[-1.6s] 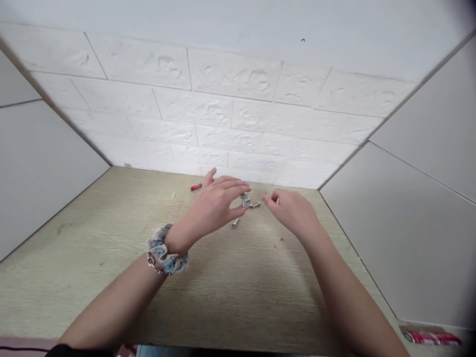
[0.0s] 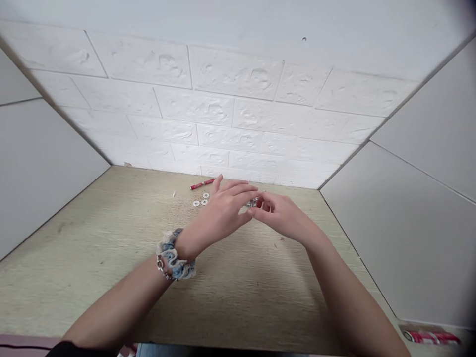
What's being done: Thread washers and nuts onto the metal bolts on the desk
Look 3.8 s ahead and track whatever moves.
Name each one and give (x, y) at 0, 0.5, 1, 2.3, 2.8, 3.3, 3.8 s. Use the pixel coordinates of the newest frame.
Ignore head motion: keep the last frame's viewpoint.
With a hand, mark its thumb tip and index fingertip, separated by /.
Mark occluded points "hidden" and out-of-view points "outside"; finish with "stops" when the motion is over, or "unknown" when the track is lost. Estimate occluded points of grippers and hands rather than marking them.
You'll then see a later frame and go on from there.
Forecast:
silver bolt with washer and nut: (253, 202) (257, 201) (256, 199) (289, 190) (282, 200) (278, 201) (277, 201)
left hand: (255, 209)/(261, 197) (258, 210)/(263, 197) (258, 207)/(262, 193) (244, 225)/(249, 199) (237, 227)/(242, 202) (242, 230)/(245, 205) (249, 230)/(245, 235)
right hand: (249, 210)/(256, 212) (246, 203)/(254, 212) (245, 201)/(251, 213) (285, 191)/(283, 188) (283, 197)/(282, 203) (278, 197)/(279, 200) (276, 196)/(277, 201)

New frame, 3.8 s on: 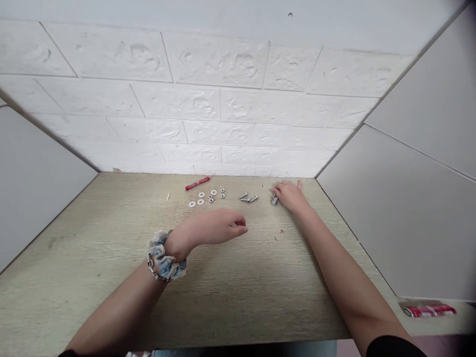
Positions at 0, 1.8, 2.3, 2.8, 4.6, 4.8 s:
silver bolt: (245, 200) (245, 200) (245, 200) (245, 200) (230, 205) (234, 191)
flat silver washer: (192, 204) (192, 204) hidden hidden (194, 195) (224, 190)

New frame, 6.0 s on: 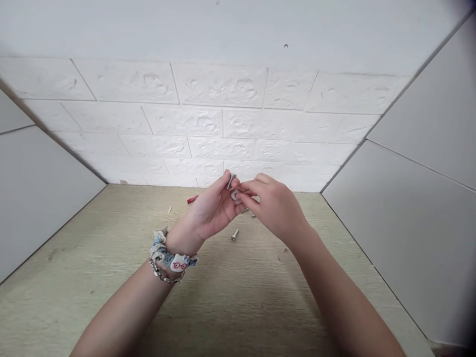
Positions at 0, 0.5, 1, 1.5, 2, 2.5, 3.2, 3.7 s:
silver bolt: (231, 181) (232, 179) (236, 182) (241, 181) (243, 178) (244, 182) (246, 187) (253, 193)
flat silver washer: (235, 196) (235, 204) (234, 196) (239, 192) (244, 187) (245, 192) (249, 194) (257, 198)
left hand: (229, 171)/(235, 187) (230, 171)/(243, 182) (235, 175)/(249, 185) (238, 175)/(255, 183) (235, 179)/(242, 164) (253, 202)/(250, 174) (250, 196)/(250, 174) (253, 201)/(257, 178)
right hand: (241, 194)/(240, 197) (242, 204)/(240, 209) (241, 196)/(238, 202) (247, 198)/(233, 195) (251, 194)/(237, 194) (251, 197)/(240, 192) (254, 197)/(244, 189) (260, 198)/(244, 192)

